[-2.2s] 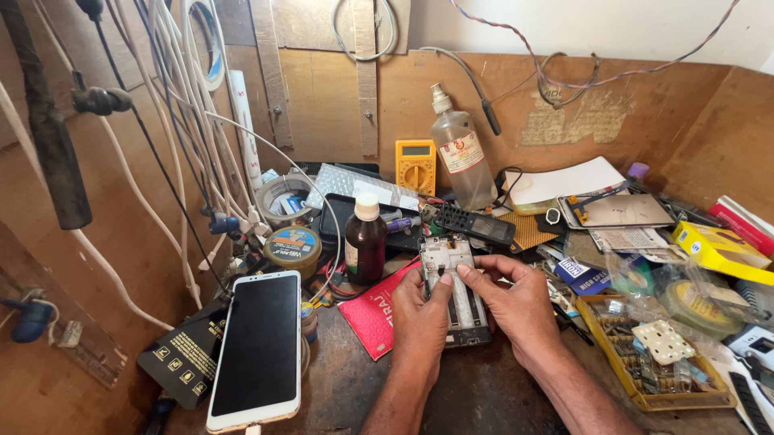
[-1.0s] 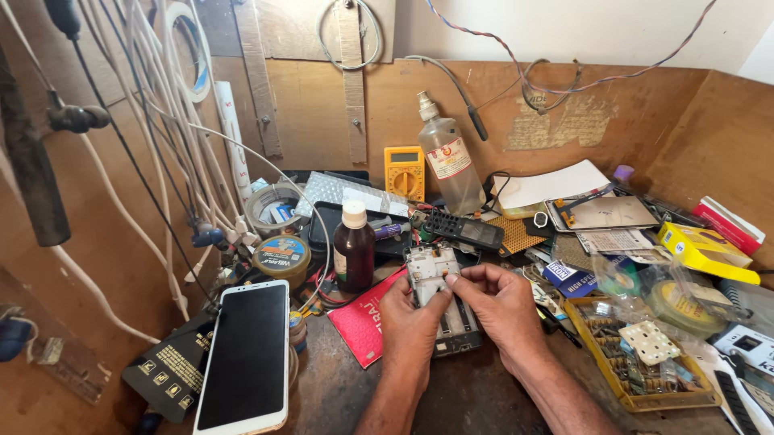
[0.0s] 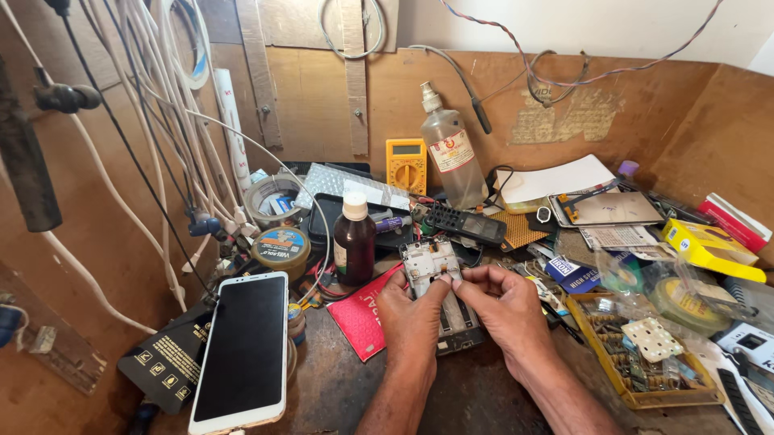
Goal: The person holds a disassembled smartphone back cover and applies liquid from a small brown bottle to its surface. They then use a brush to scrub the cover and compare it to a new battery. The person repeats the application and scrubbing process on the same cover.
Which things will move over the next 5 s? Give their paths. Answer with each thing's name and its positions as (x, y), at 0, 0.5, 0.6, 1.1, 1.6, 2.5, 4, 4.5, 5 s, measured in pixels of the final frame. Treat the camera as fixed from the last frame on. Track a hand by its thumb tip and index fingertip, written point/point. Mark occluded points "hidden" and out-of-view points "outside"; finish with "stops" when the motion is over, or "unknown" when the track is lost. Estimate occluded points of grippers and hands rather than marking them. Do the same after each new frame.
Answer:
disassembled smartphone with cracked black screen: (441, 297) (442, 295) (440, 294) (440, 295) (455, 291) (459, 260) hidden (459, 307) (442, 259)
small brown bottle: (354, 245) (354, 245) (354, 245) (354, 245) (354, 245) (354, 245) (354, 245) (367, 177) (575, 283)
white bottle cap: (354, 205) (354, 205) (354, 205) (354, 205) (354, 205) (354, 205) (354, 205) (399, 124) (645, 264)
left hand: (448, 278)/(437, 264) (444, 275)/(435, 260) (445, 276)/(436, 263) (444, 276)/(437, 262) (450, 269)/(451, 260) (421, 255)/(422, 236) (447, 278)/(440, 270) (453, 277)/(448, 273) (442, 236)/(441, 240)
right hand: (456, 283)/(458, 281) (463, 302)/(462, 283) (460, 297)/(460, 283) (458, 294)/(460, 285) (472, 282)/(472, 274) (498, 280)/(480, 264) (354, 263)/(380, 210) (348, 174)/(361, 166) (575, 273)/(599, 264)

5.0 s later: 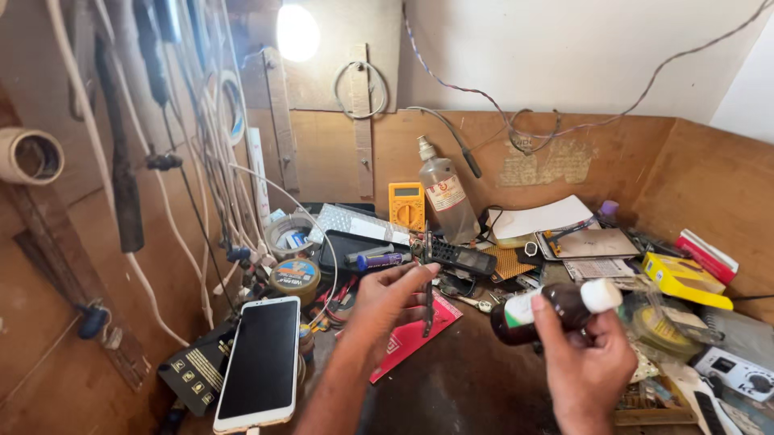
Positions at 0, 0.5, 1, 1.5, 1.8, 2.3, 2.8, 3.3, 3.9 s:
disassembled smartphone with cracked black screen: (428, 285) (434, 271) (433, 298) (428, 303) stops
small brown bottle: (547, 312) (528, 328) (517, 332) (511, 331) (503, 327) (508, 329) (509, 336) (502, 341) (503, 336)
white bottle cap: (600, 295) (567, 307) (536, 300) (520, 292) (510, 287) (511, 294) (510, 298) (508, 302) (506, 291)
left hand: (430, 267)/(431, 271) (450, 274)/(413, 266) (448, 319)/(414, 284) (530, 295)/(543, 278) (522, 290)/(540, 276) (514, 301)/(526, 278) (528, 297)/(547, 292) (542, 309)/(536, 278) (527, 305)/(526, 283)
right hand: (540, 301)/(561, 293) (521, 322)/(540, 312) (500, 332)/(535, 306) (489, 339)/(505, 310) (483, 339)/(498, 307) (490, 345)/(500, 305) (481, 350)/(491, 312) (478, 353)/(494, 315) (475, 352)/(494, 311)

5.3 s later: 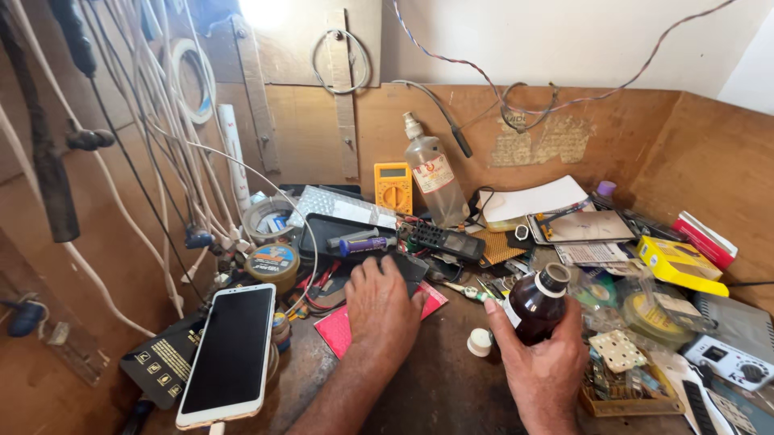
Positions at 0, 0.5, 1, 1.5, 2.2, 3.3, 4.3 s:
disassembled smartphone with cracked black screen: (402, 275) (393, 249) (386, 271) (387, 267) (388, 269) (394, 277) (396, 278)
small brown bottle: (533, 308) (530, 308) (524, 312) (479, 280) (472, 264) (464, 271) (463, 274)
left hand: (422, 295)/(391, 266) (406, 246)/(402, 240) (381, 250)/(395, 257) (379, 268)/(382, 255) (383, 273)/(380, 251) (390, 277)/(390, 259) (392, 279)/(392, 258)
right hand: (494, 304)/(537, 298) (491, 308)/(532, 302) (485, 309)/(528, 298) (449, 296)/(487, 255) (475, 289)/(458, 230) (471, 292)/(445, 243) (473, 288)/(442, 247)

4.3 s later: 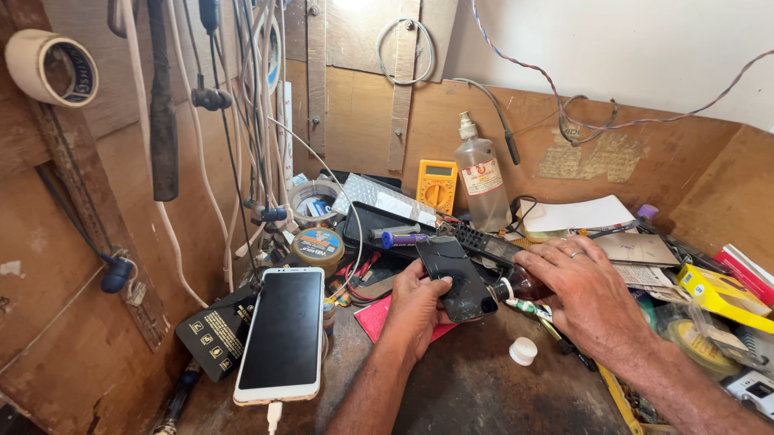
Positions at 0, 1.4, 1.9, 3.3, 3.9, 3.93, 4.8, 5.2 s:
disassembled smartphone with cracked black screen: (456, 279) (457, 280) (459, 281) (469, 288) (470, 289) (470, 289) (473, 293) (475, 294)
small brown bottle: (533, 284) (535, 282) (530, 286) (537, 278) (534, 276) (534, 276) (531, 262) (532, 257)
left hand: (450, 279)/(450, 259) (452, 280)/(453, 259) (453, 281)/(454, 259) (459, 288)/(465, 267) stops
right hand: (542, 299)/(516, 255) (543, 303)/(528, 252) (537, 309)/(522, 254) (540, 299)/(528, 250) (538, 297)/(529, 248) (537, 297)/(529, 248) (528, 284)/(525, 237) (527, 280)/(523, 234)

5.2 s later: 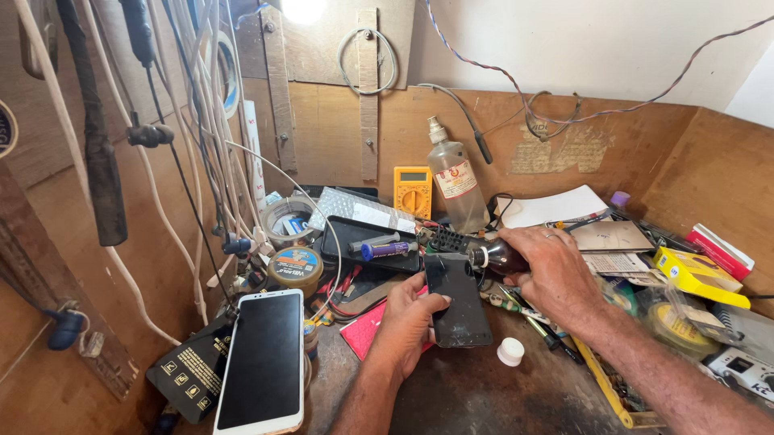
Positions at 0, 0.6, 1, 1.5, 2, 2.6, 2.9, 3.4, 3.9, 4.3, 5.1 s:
disassembled smartphone with cracked black screen: (458, 301) (460, 302) (458, 303) (459, 302) (458, 302) (458, 298) (459, 295) (432, 271) (425, 271) stops
small brown bottle: (512, 256) (509, 250) (509, 251) (514, 259) (514, 260) (514, 257) (492, 254) (484, 280) (476, 290) (481, 291) (494, 292)
left hand: (445, 299)/(451, 277) (449, 301)/(452, 276) (448, 302)/(452, 278) (448, 302)/(451, 276) (447, 301)/(452, 275) (446, 300)/(450, 273) (410, 263)/(450, 266) (413, 268)/(427, 254) (409, 268)/(418, 252) stops
right hand: (509, 280)/(500, 234) (505, 270)/(500, 228) (508, 273)/(501, 232) (510, 281)/(504, 234) (512, 282)/(505, 237) (508, 281)/(504, 232) (487, 282)/(482, 230) (489, 307)/(470, 247) (481, 312)/(463, 260) (487, 315)/(471, 263) (505, 317)/(487, 262)

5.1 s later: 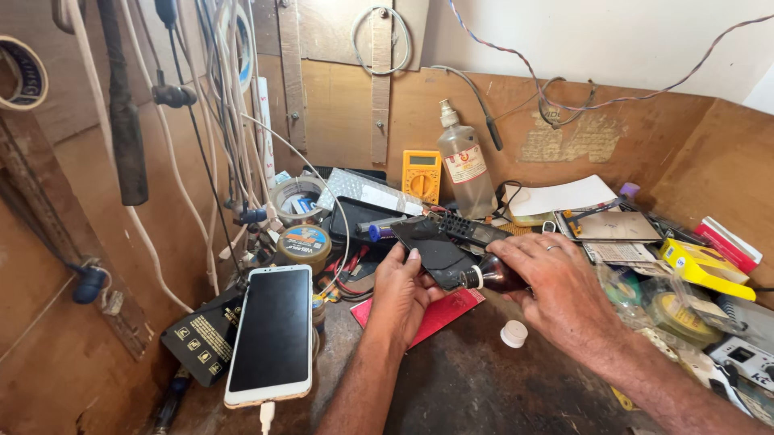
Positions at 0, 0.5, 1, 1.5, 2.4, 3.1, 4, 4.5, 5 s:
disassembled smartphone with cracked black screen: (434, 253) (436, 254) (436, 254) (437, 254) (441, 249) (451, 253) (435, 248) (437, 252) (447, 253)
small brown bottle: (502, 273) (501, 274) (511, 270) (515, 272) (539, 253) (530, 257) (525, 264) (514, 280) (516, 274)
left hand: (415, 246)/(429, 235) (416, 248)/(428, 237) (418, 248)/(430, 238) (417, 249)/(431, 238) (420, 248)/(434, 231) (418, 248)/(442, 238) (374, 239)/(422, 231) (382, 237)/(427, 232) (394, 248)/(432, 247)
right hand: (511, 298)/(496, 243) (509, 297)/(494, 244) (523, 294)/(506, 242) (531, 290)/(514, 243) (513, 282)/(530, 224) (509, 267)/(531, 226) (508, 267)/(525, 247) (497, 282)/(521, 261) (500, 331)/(527, 320)

